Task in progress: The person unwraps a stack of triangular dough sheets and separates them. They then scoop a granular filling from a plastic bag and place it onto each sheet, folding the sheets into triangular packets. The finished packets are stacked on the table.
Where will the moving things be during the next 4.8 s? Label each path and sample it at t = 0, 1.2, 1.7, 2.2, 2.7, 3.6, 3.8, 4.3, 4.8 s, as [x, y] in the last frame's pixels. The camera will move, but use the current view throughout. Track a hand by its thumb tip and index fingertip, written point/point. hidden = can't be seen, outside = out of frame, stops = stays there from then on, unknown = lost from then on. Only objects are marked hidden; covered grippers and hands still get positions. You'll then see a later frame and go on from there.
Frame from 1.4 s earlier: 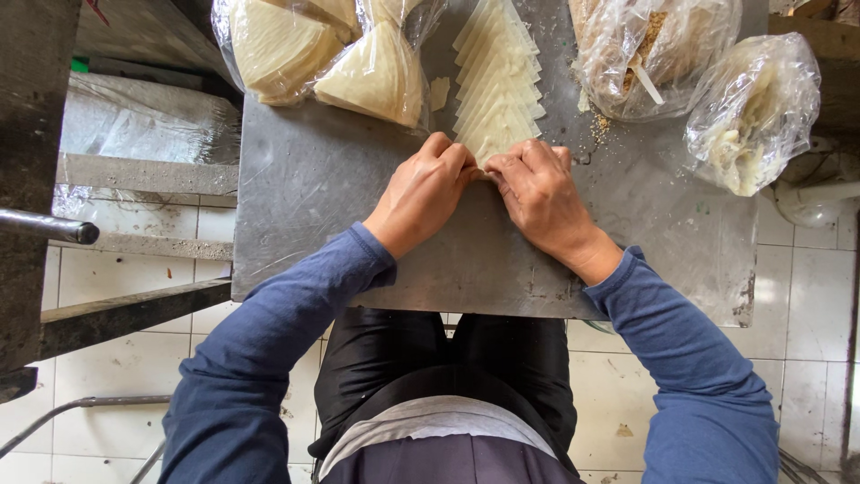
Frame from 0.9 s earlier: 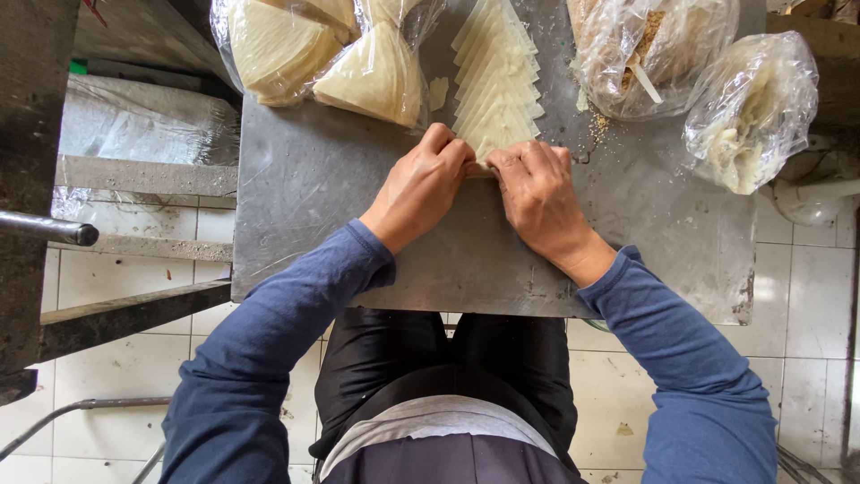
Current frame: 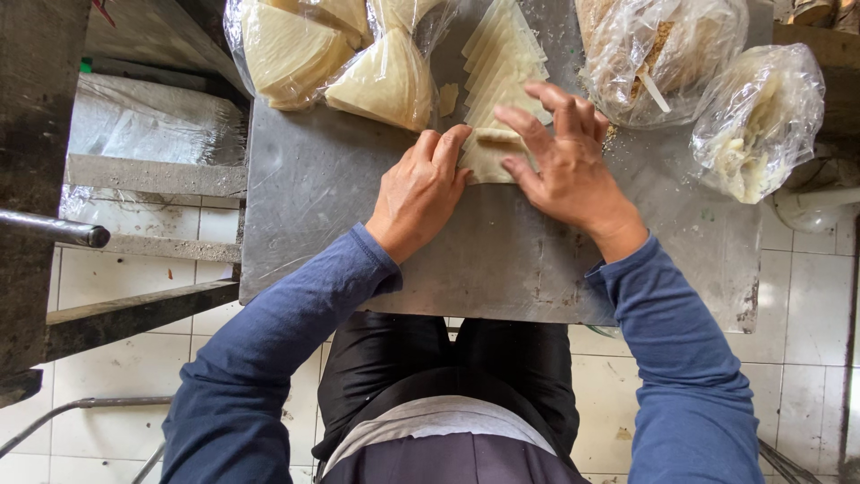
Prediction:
rolled dough wrapper: [499, 137] [826, 309] [700, 321] hidden hidden hidden hidden hidden hidden
triangular dough wrapper: [492, 163] [492, 163] [492, 163] [492, 163] [484, 152] [492, 189] [487, 202] [493, 203] [495, 202]
small white plastic spoon: [653, 90] [653, 90] [653, 90] [653, 90] [653, 90] [653, 90] [653, 90] [650, 76] [673, 60]
left hand: [462, 175]/[463, 129] [466, 175]/[454, 169] [468, 175]/[457, 168] [471, 171]/[456, 164] [469, 164]/[457, 155] [468, 203]/[460, 171] [460, 208]/[459, 174] [470, 219]/[460, 182] [470, 221]/[455, 211]
right hand: [499, 165]/[501, 110] [803, 327]/[829, 333] [705, 298]/[716, 303] [699, 286]/[737, 278] [506, 154]/[505, 145] [484, 233]/[475, 211] [524, 201]/[526, 187] [654, 86]/[662, 78] [681, 65]/[678, 60]

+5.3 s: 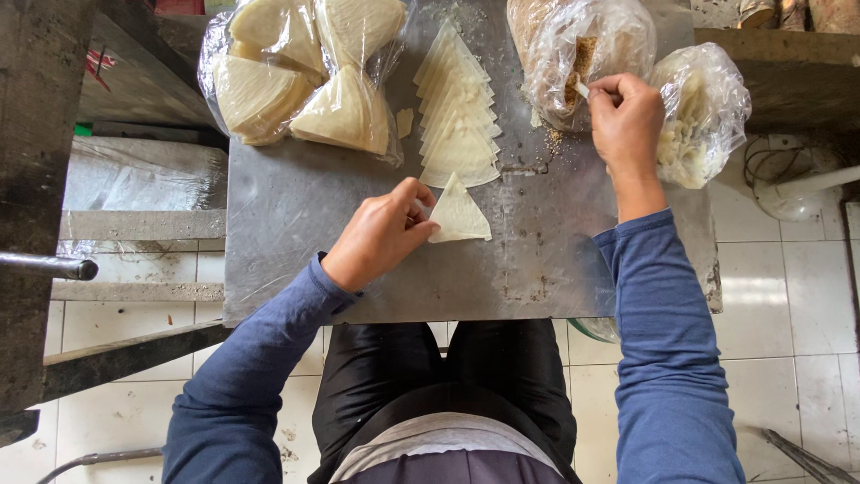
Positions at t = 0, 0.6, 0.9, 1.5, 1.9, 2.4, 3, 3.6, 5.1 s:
small white plastic spoon: [583, 89] [588, 98] [486, 195] [467, 219] [476, 209] [567, 103] stops
left hand: [433, 227]/[424, 205] [424, 234]/[413, 207] [423, 237]/[412, 210] [418, 236]/[410, 210] [419, 234]/[411, 210] [423, 228]/[417, 211] [431, 239]/[424, 222] [435, 243]/[432, 224] [428, 245]/[434, 232]
right hand: [597, 88]/[595, 86] [601, 107]/[597, 101] [512, 195]/[506, 190] [489, 226]/[471, 218] [506, 212]/[502, 206] [596, 107]/[601, 90] [476, 249]/[467, 236] [482, 240]/[471, 226] [460, 248]/[456, 235]

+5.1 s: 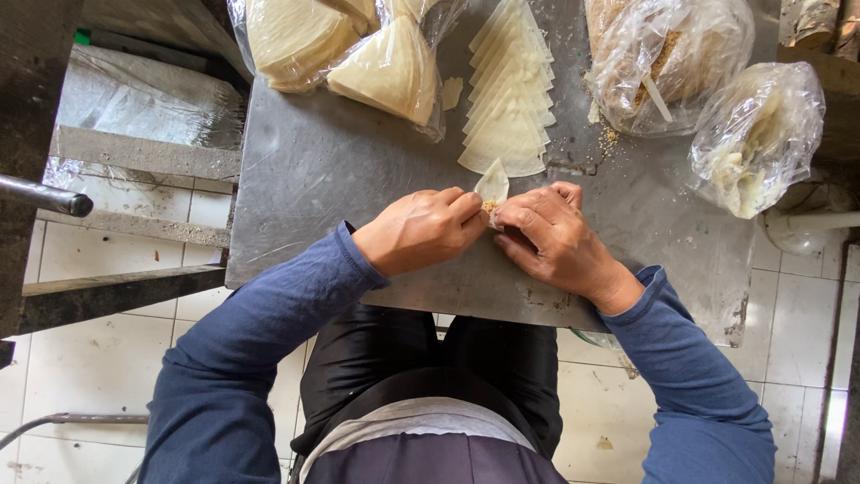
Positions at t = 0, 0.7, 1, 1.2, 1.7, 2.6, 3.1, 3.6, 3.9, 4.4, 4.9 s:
triangular dough wrapper: [492, 196] [493, 195] [492, 192] [494, 192] [493, 196] [496, 191] [499, 185] [497, 183] [500, 179] [499, 182] [503, 188]
left hand: [466, 229]/[474, 216] [475, 234]/[480, 214] [480, 220]/[480, 208] [476, 209]/[480, 196] [476, 204]/[480, 192] [482, 209]/[479, 200] [483, 205]/[481, 191] [486, 195]/[480, 184] [489, 186]/[482, 176] [488, 194]/[479, 185] [477, 192]/[492, 174]
right hand: [498, 237]/[500, 223] [499, 227]/[497, 215] [502, 214]/[499, 207] [498, 219]/[496, 204] [506, 205]/[502, 193] [498, 210]/[499, 195] [499, 206]/[498, 191] [501, 202]/[502, 189] [503, 198]/[506, 183] [503, 198]/[505, 186] [493, 222]/[505, 163]

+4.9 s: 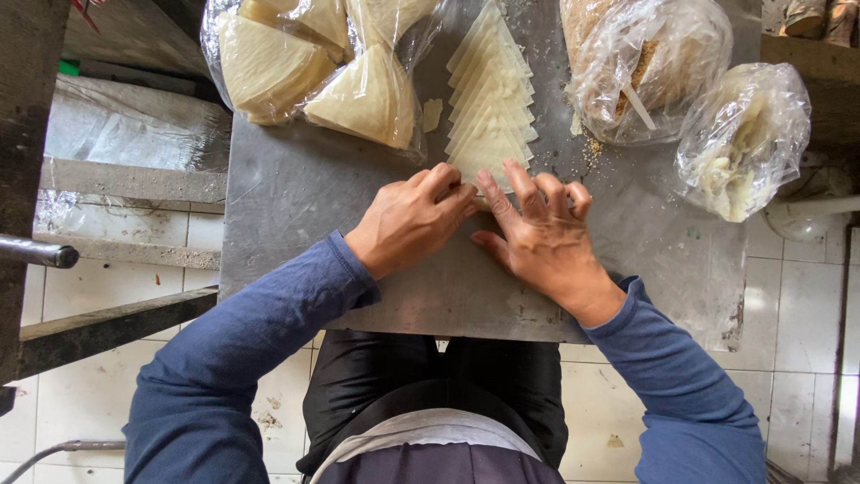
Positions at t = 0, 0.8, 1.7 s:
triangular dough wrapper: [482, 203] [534, 209] [691, 330]
left hand: [457, 210]/[470, 191] [448, 171]/[444, 161] [452, 171]/[445, 165]
right hand: [477, 237]/[483, 178] [546, 223]/[553, 205] [683, 312]/[699, 317]

